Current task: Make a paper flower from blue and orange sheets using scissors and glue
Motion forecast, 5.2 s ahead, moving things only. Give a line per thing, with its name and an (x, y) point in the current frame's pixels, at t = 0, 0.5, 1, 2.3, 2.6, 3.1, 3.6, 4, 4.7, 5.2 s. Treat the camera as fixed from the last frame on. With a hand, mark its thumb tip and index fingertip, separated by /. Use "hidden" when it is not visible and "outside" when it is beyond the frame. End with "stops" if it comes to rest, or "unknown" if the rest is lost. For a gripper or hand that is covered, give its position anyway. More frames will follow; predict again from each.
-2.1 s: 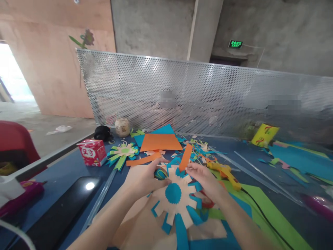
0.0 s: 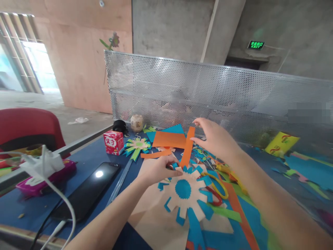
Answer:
blue and beige paper flower: (183, 189) (181, 187) (181, 186) (180, 184) (180, 183) (179, 185) (177, 185) (178, 184) (178, 183) (178, 181)
orange paper strip: (188, 147) (183, 144) (190, 143) (187, 154) (188, 151) (184, 151) (184, 160) (186, 161) (184, 159) (183, 157)
left hand: (183, 173)/(180, 170) (182, 173)/(179, 169) (182, 172)/(180, 162) (182, 169)/(181, 159) (180, 169)/(180, 158) (178, 165)/(181, 143) (178, 167)/(181, 148) (182, 172)/(183, 154) (181, 168)/(182, 156) (180, 166)/(180, 155)
right hand: (193, 140)/(194, 132) (184, 164)/(181, 159) (187, 159)/(185, 158) (190, 161)/(190, 167) (188, 171)/(185, 166) (185, 171)/(184, 167) (182, 169)/(179, 161) (184, 169)/(183, 164) (186, 168)/(189, 158) (186, 166)/(189, 155)

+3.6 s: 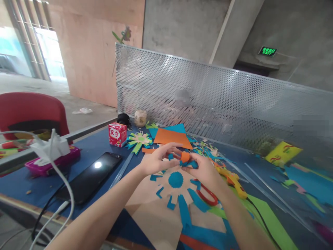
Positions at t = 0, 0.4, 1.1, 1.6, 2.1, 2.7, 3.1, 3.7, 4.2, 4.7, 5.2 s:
blue and beige paper flower: (176, 181) (177, 180) (176, 179) (177, 177) (176, 173) (172, 180) (173, 182) (174, 185) stops
orange paper strip: (185, 157) (187, 158) (185, 157) (184, 155) (179, 150) (173, 151) (173, 152) (167, 144) (178, 154) (177, 150) (171, 147)
left hand: (179, 163)/(183, 146) (182, 169)/(185, 152) (181, 165)/(183, 154) (180, 162)/(181, 153) (177, 159)/(176, 148) (174, 154)/(175, 146) (175, 154)/(174, 145) (167, 143)/(162, 133) (179, 155)/(175, 146) (182, 157)/(180, 159) (178, 156)/(177, 154)
right hand: (182, 166)/(180, 158) (184, 167)/(184, 162) (186, 165)/(190, 156) (186, 164)/(191, 153) (185, 166)/(188, 155) (181, 172)/(183, 160) (181, 173)/(184, 159) (184, 166)/(186, 159) (182, 163)/(182, 163) (184, 164)/(182, 165) (203, 181)/(203, 177)

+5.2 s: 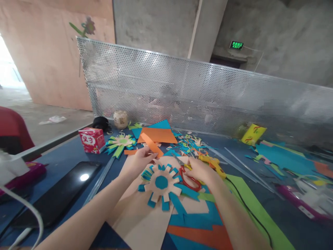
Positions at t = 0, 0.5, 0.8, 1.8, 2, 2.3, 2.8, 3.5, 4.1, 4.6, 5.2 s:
orange paper strip: (152, 145) (153, 147) (151, 145) (152, 145) (153, 146) (153, 147) (181, 140) (192, 133) (160, 140) (151, 145) (152, 147)
yellow hot glue gun: (212, 164) (212, 164) (213, 164) (195, 141) (185, 145) (196, 145) (201, 140) (228, 138) (207, 138) (186, 146) (179, 150)
left hand: (159, 153)/(159, 151) (157, 151)/(157, 150) (155, 149)/(155, 149) (155, 149)/(151, 151) (155, 149)/(151, 152) (156, 150)/(154, 152) (184, 154)/(182, 155) (198, 142)/(193, 141) (169, 150)/(164, 153) (159, 152)/(155, 157) (158, 153)/(156, 157)
right hand: (187, 172)/(186, 168) (212, 162)/(214, 161) (213, 165)/(218, 165) (196, 149)/(204, 143) (188, 152)/(194, 147) (196, 151)/(203, 148) (200, 147)/(203, 148) (222, 142)/(223, 143) (200, 145)/(211, 142) (189, 154)/(198, 149) (186, 159)/(190, 152)

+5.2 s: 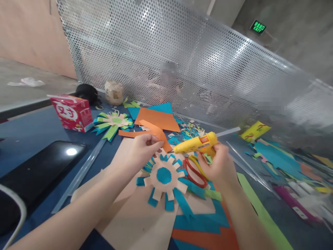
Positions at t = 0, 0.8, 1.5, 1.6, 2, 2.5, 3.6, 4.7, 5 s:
orange paper strip: (157, 133) (156, 133) (157, 133) (157, 133) (157, 133) (156, 133) (157, 132) (166, 139) (163, 130)
yellow hot glue gun: (198, 144) (197, 144) (197, 143) (197, 143) (199, 142) (198, 142) (226, 160) (254, 179) (254, 179)
left hand: (164, 142)/(160, 147) (162, 142)/(158, 147) (163, 141)/(158, 147) (163, 141)/(158, 147) (162, 141)/(158, 147) (162, 140)/(157, 146) (162, 137)/(156, 143) (172, 144)/(165, 149) (169, 139)/(161, 146)
right hand: (199, 153)/(206, 146) (199, 153)/(205, 147) (200, 152)/(205, 148) (200, 152)/(205, 148) (204, 151)/(208, 146) (205, 150)/(207, 148) (226, 159)/(229, 163) (180, 160)/(184, 157) (177, 159)/(186, 149)

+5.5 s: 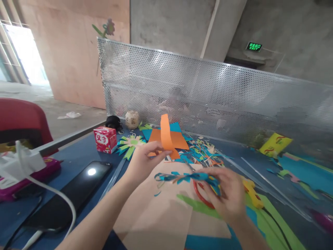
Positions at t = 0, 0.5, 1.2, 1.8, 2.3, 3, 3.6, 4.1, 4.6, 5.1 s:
blue and beige paper flower: (186, 178) (187, 176) (185, 191) (185, 191) (185, 191) (185, 191) (199, 182) (198, 186) (197, 186) (196, 191)
orange paper strip: (166, 135) (167, 189) (170, 145) (173, 151) (175, 153) (176, 154) (174, 158) (189, 215) (184, 215) (171, 217)
left hand: (169, 151)/(170, 151) (173, 160)/(174, 158) (177, 162)/(176, 161) (177, 162)/(175, 163) (178, 162)/(176, 163) (182, 166)/(181, 163) (185, 185)/(190, 178) (184, 199)/(192, 205) (181, 188)/(194, 194) (191, 190)/(193, 190)
right hand: (203, 181)/(209, 173) (203, 181)/(208, 175) (202, 179)/(208, 165) (202, 178)/(209, 164) (201, 178)/(208, 164) (201, 178)/(207, 165) (213, 193)/(216, 193) unknown

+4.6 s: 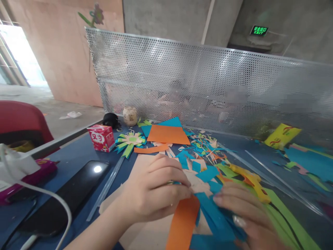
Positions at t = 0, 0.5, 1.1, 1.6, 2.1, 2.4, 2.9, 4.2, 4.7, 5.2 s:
blue and beige paper flower: (198, 189) (196, 192) (185, 199) (183, 201) (183, 200) (182, 200) (182, 199) (186, 194) stops
orange paper strip: (183, 222) (169, 223) (174, 146) (175, 161) (177, 162) (176, 159) (179, 151) (182, 159) (182, 161) (184, 162)
left hand: (179, 190)/(194, 198) (191, 191)/(193, 191) (183, 168)/(181, 172) (181, 178)/(179, 178) (184, 181)/(181, 179) (184, 178)/(181, 177) (179, 160)/(178, 158) (169, 162)/(177, 160) (180, 166)/(177, 168) (176, 158)/(179, 163)
right hand: (229, 223)/(215, 201) (208, 202)/(198, 187) (196, 181)/(196, 161) (193, 182)/(192, 164) (193, 183)/(192, 164) (193, 182)/(191, 164) (191, 183)/(191, 165) (198, 179)/(198, 169) (194, 179)/(194, 169) (193, 178)/(194, 164)

